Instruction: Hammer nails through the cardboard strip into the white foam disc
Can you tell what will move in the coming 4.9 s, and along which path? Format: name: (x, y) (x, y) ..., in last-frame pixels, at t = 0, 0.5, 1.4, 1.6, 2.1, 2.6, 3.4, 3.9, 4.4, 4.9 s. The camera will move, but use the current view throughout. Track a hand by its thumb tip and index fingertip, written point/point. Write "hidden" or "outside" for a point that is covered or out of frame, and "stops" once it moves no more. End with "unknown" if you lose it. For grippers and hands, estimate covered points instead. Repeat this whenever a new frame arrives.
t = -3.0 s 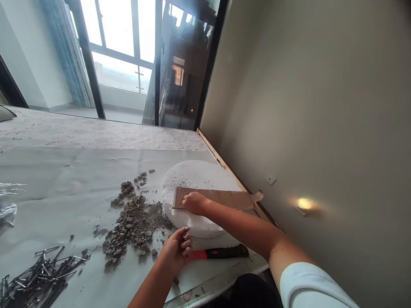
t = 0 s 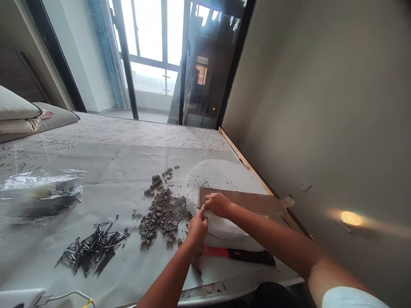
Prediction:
small bunch of dark nails: hidden hidden hidden hidden hidden hidden hidden (199, 221) (202, 254) (187, 255)
steel nail: hidden hidden hidden hidden hidden hidden hidden (210, 218) (208, 252) (207, 290)
left hand: (206, 219)/(205, 204) (205, 222)/(204, 206) (201, 223)/(200, 205) (200, 224)/(200, 206) (200, 224)/(199, 207) (199, 224)/(198, 206) (195, 225)/(197, 206) (203, 217)/(202, 209) (207, 241)/(207, 245) (176, 253)/(174, 256)

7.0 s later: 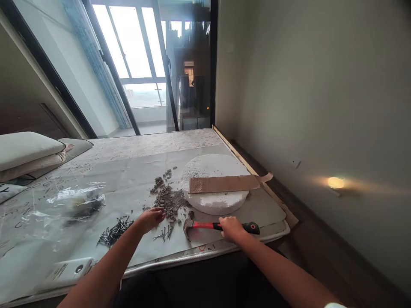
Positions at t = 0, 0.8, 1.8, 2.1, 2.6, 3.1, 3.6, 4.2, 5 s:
red and black claw hammer: (219, 226) (228, 182) (225, 190) (223, 193) (225, 192) (222, 198) (225, 194) stops
steel nail: (163, 212) (203, 173) (207, 177) (207, 177) (207, 179) (207, 179) (207, 178) (207, 180) hidden
left hand: (164, 213)/(163, 210) (205, 171)/(204, 175) (208, 174)/(208, 176) (208, 175)/(208, 178) (208, 176)/(209, 178) (207, 176)/(208, 179) (208, 176)/(209, 179) (202, 176)/(203, 175) (163, 222)/(163, 223)
right hand: (225, 233)/(223, 225) (224, 178)/(224, 179) (222, 185)/(222, 187) (219, 189)/(219, 190) (219, 191)/(218, 190) (219, 195)/(217, 195) (218, 194)/(218, 194) (219, 196)/(219, 195) (223, 198)/(223, 196)

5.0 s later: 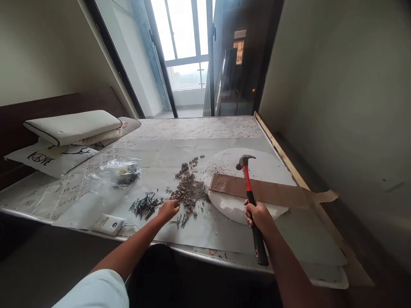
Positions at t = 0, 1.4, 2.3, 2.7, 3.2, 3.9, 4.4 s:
red and black claw hammer: (251, 199) (254, 198) (257, 192) (256, 192) (256, 192) (249, 196) (250, 194)
steel nail: hidden (183, 205) (235, 171) stops
left hand: (178, 206)/(178, 207) (179, 210)/(182, 211) (237, 169)/(236, 172) (237, 171)/(236, 172) (236, 171)/(236, 173) stops
right hand: (245, 207)/(245, 204) (249, 205)/(249, 202) (251, 199)/(251, 196) (251, 199)/(250, 196) (251, 200)/(250, 198) (245, 202)/(244, 201) (245, 202)/(245, 202)

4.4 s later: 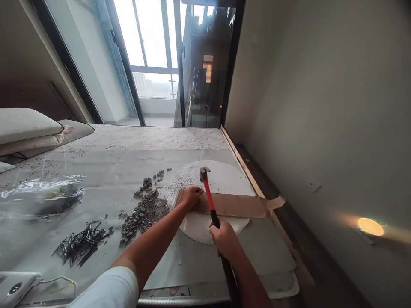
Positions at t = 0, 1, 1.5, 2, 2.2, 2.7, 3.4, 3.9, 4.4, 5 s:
red and black claw hammer: (216, 221) (213, 224) (216, 222) (214, 225) (212, 226) (214, 232) (215, 228) (222, 221) (226, 218) (229, 217)
steel nail: hidden hidden hidden hidden hidden hidden hidden (145, 233) (193, 191) (203, 193)
left hand: (202, 192)/(203, 195) (202, 194)/(203, 196) (201, 195)/(203, 195) (193, 187)/(194, 188) (189, 185)/(190, 185) (107, 254)/(114, 249) (125, 261)/(127, 265) (145, 235)/(148, 234) (194, 191)/(194, 190) (205, 189)/(204, 194)
right hand: (211, 231)/(211, 230) (209, 232)/(209, 231) (211, 233)/(211, 233) (208, 235)/(209, 234) (206, 234)/(208, 234) (208, 242)/(209, 236) (208, 238)/(210, 233) (217, 230)/(218, 226) (221, 227)/(221, 224) (223, 225)/(223, 221)

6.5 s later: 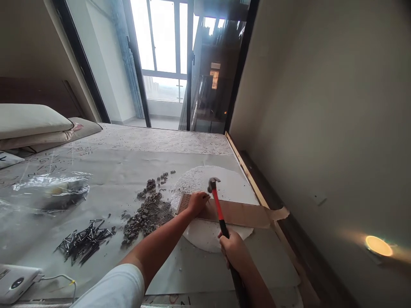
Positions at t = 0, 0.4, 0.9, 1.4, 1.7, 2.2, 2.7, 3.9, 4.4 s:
red and black claw hammer: (224, 229) (224, 233) (224, 230) (224, 232) (220, 233) (224, 237) (224, 237) (232, 231) (239, 227)
steel nail: hidden hidden hidden hidden hidden hidden hidden (187, 208) (212, 199)
left hand: (210, 197)/(209, 201) (209, 197)/(209, 200) (209, 200)/(208, 201) (201, 196)/(201, 194) (199, 194)/(199, 192) (187, 188)/(189, 187) (137, 256)/(137, 259) (189, 207)/(186, 212) (214, 196)/(212, 201)
right hand: (220, 240)/(220, 238) (220, 240)/(221, 239) (219, 241)/(219, 239) (219, 240)/(220, 240) (217, 241)/(219, 242) (217, 244)/(219, 245) (217, 246)/(219, 245) (226, 238)/(227, 237) (233, 236)/(235, 235)

